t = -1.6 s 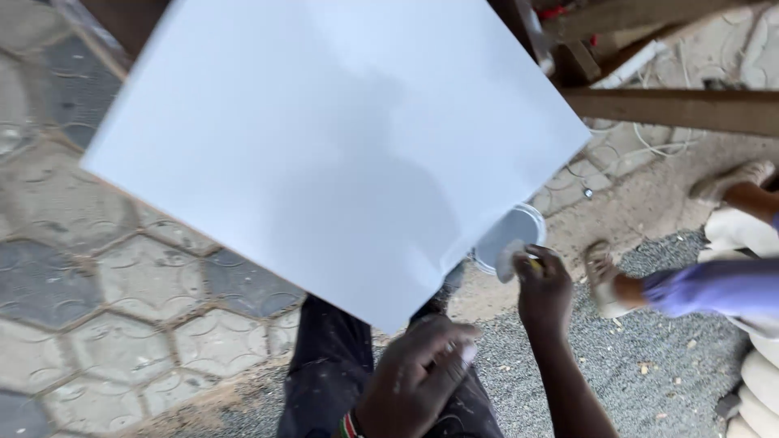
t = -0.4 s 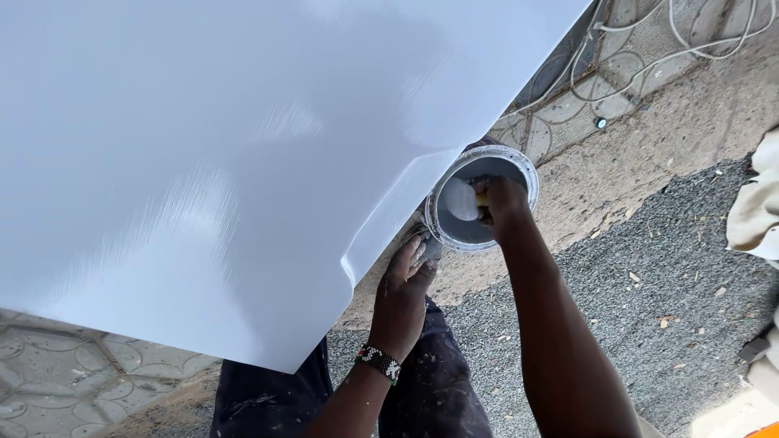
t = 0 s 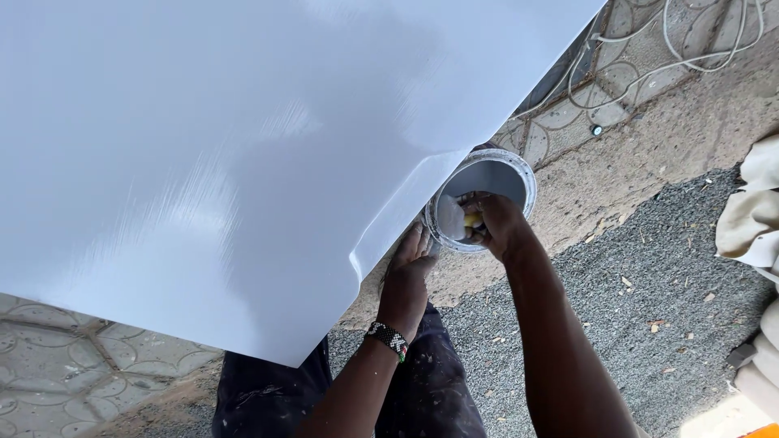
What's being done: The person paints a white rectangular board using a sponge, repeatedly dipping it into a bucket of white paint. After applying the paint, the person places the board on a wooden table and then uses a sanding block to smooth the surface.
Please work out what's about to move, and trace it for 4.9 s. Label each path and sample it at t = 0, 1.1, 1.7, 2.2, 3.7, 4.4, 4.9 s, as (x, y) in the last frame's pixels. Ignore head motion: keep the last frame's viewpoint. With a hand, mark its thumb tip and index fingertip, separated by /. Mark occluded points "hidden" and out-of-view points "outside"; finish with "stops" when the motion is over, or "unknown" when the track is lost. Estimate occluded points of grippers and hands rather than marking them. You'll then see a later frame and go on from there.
paint-soaked yellow sponge: (458, 218) (471, 181) (464, 199) (467, 226) outside outside outside
left hand: (437, 256)/(420, 220) (425, 255)/(410, 223) (427, 253)/(413, 218) (432, 254)/(418, 220) outside outside outside
right hand: (467, 209)/(462, 203) (469, 188)/(474, 186) (473, 187)/(480, 195) (466, 206)/(463, 212) outside outside outside

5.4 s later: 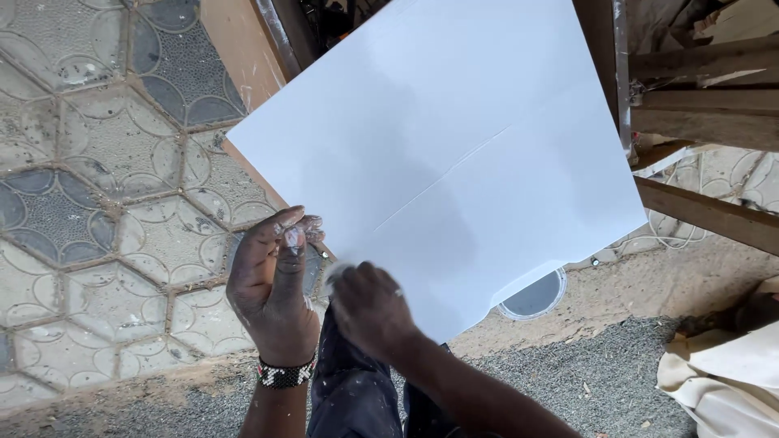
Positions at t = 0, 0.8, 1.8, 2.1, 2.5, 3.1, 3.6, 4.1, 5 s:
paint-soaked yellow sponge: (340, 276) (476, 179) (455, 176) (403, 196) (693, 81) (537, 305) (518, 273) (508, 283) (507, 300)
left hand: (293, 238)/(296, 215) (299, 241)/(306, 220) (271, 234)/(280, 215) (294, 235)/(303, 214) (395, 277)/(405, 261) (530, 370)/(526, 367) (515, 327)/(501, 304) (510, 320)/(500, 299) (499, 307)/(494, 294)
right hand: (353, 278)/(355, 279) (480, 183)/(480, 176) (457, 172)/(455, 169) (414, 203)/(417, 202) (702, 78)/(721, 71) (543, 310)/(542, 300) (510, 276)/(517, 281) (521, 281)/(516, 285) (511, 289)/(506, 290)

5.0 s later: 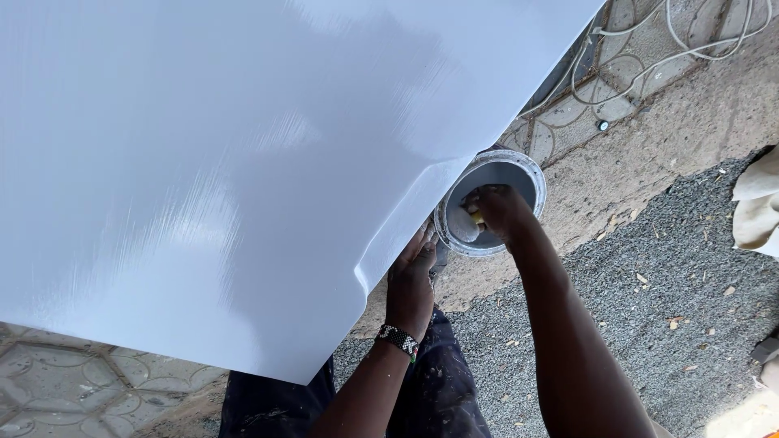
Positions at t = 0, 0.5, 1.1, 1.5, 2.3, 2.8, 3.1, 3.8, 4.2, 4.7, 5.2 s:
paint-soaked yellow sponge: (467, 221) (466, 218) (530, 218) (122, 83) outside outside (118, 348) (131, 341) outside outside (534, 87)
left hand: (432, 244)/(428, 224) (427, 243)/(426, 226) (367, 416)/(405, 385) outside outside outside outside outside outside outside outside
right hand: (467, 205)/(462, 208) (474, 206)/(471, 208) (561, 205)/(516, 163) (92, 64)/(124, 24) outside outside (161, 346)/(137, 334) (133, 352)/(148, 338) outside outside (569, 62)/(605, 52)

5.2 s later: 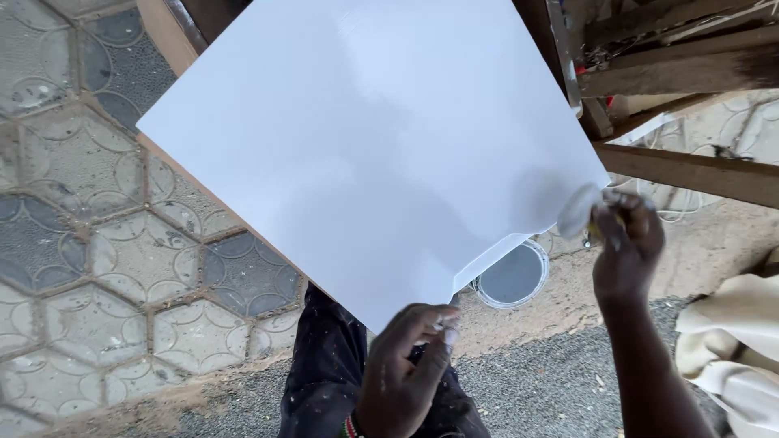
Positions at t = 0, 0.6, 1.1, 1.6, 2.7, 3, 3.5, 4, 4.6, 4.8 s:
paint-soaked yellow sponge: (583, 214) (506, 272) (503, 253) (496, 275) (517, 288) (496, 286) (546, 289) (467, 205) (599, 107) (422, 256)
left hand: (449, 334)/(458, 314) (484, 338)/(480, 321) (478, 308)/(468, 288) (482, 296)/(469, 280) (475, 298)/(469, 280) (472, 306)/(466, 287) (457, 350)/(465, 350) (330, 312)/(351, 312) (296, 312)/(314, 309) (282, 308)/(306, 309)
right hand: (599, 209)/(613, 210) (501, 274)/(507, 268) (495, 259)/(504, 259) (507, 269)/(503, 273) (521, 282)/(516, 279) (504, 281)/(502, 283) (565, 290)/(551, 266) (467, 205)/(470, 204) (585, 104)/(595, 94) (423, 250)/(431, 248)

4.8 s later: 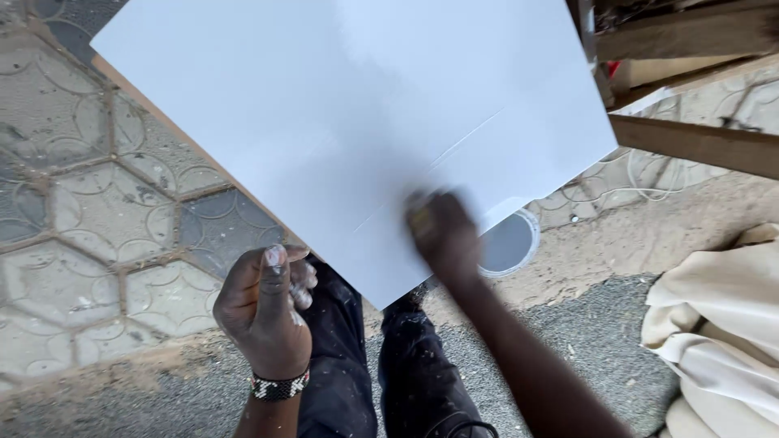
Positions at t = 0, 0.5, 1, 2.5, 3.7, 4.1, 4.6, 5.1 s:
paint-soaked yellow sponge: (419, 213) (608, 66) (562, 93) (626, 59) (491, 231) (475, 256) (479, 263) (519, 255)
left hand: (273, 252)/(299, 256) (275, 251)/(281, 233) (266, 241)/(272, 224) (388, 295)/(396, 293) (469, 280)/(456, 266) (464, 271)/(457, 252) (461, 275)/(457, 254) (466, 320)/(469, 327)
right hand: (420, 207)/(428, 205) (582, 77)/(593, 71) (537, 98)/(552, 112) (655, 53)/(665, 32) (493, 233)/(488, 234) (485, 251)/(480, 249) (488, 271)/(487, 255) (545, 251)/(533, 233)

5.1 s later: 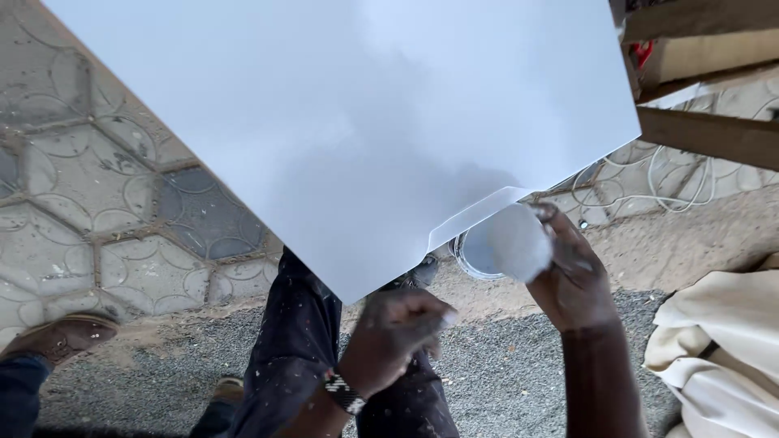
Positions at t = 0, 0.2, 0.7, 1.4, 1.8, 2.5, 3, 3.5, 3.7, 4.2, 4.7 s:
paint-soaked yellow sponge: (519, 242) (471, 193) (413, 221) (480, 178) (317, 276) (292, 271) (654, 51) (284, 295) (417, 239) (465, 287) (489, 244)
left hand: (447, 312)/(451, 322) (340, 276)/(353, 297) (268, 258)/(289, 263) (234, 250)/(263, 265) (235, 242)/(271, 257) (209, 240)/(223, 214) (218, 242)/(233, 220) (207, 276)/(222, 256) (248, 308)/(262, 278) (337, 354)/(354, 330) (446, 334)/(454, 317)
right hand: (550, 239)/(537, 217) (463, 197)/(473, 191) (425, 222)/(430, 227) (492, 184)/(495, 194) (320, 301)/(317, 292) (316, 289)/(306, 270) (618, 71)/(616, 68) (277, 321)/(274, 304) (417, 254)/(413, 242) (474, 285)/(485, 275) (485, 251)/(493, 234)

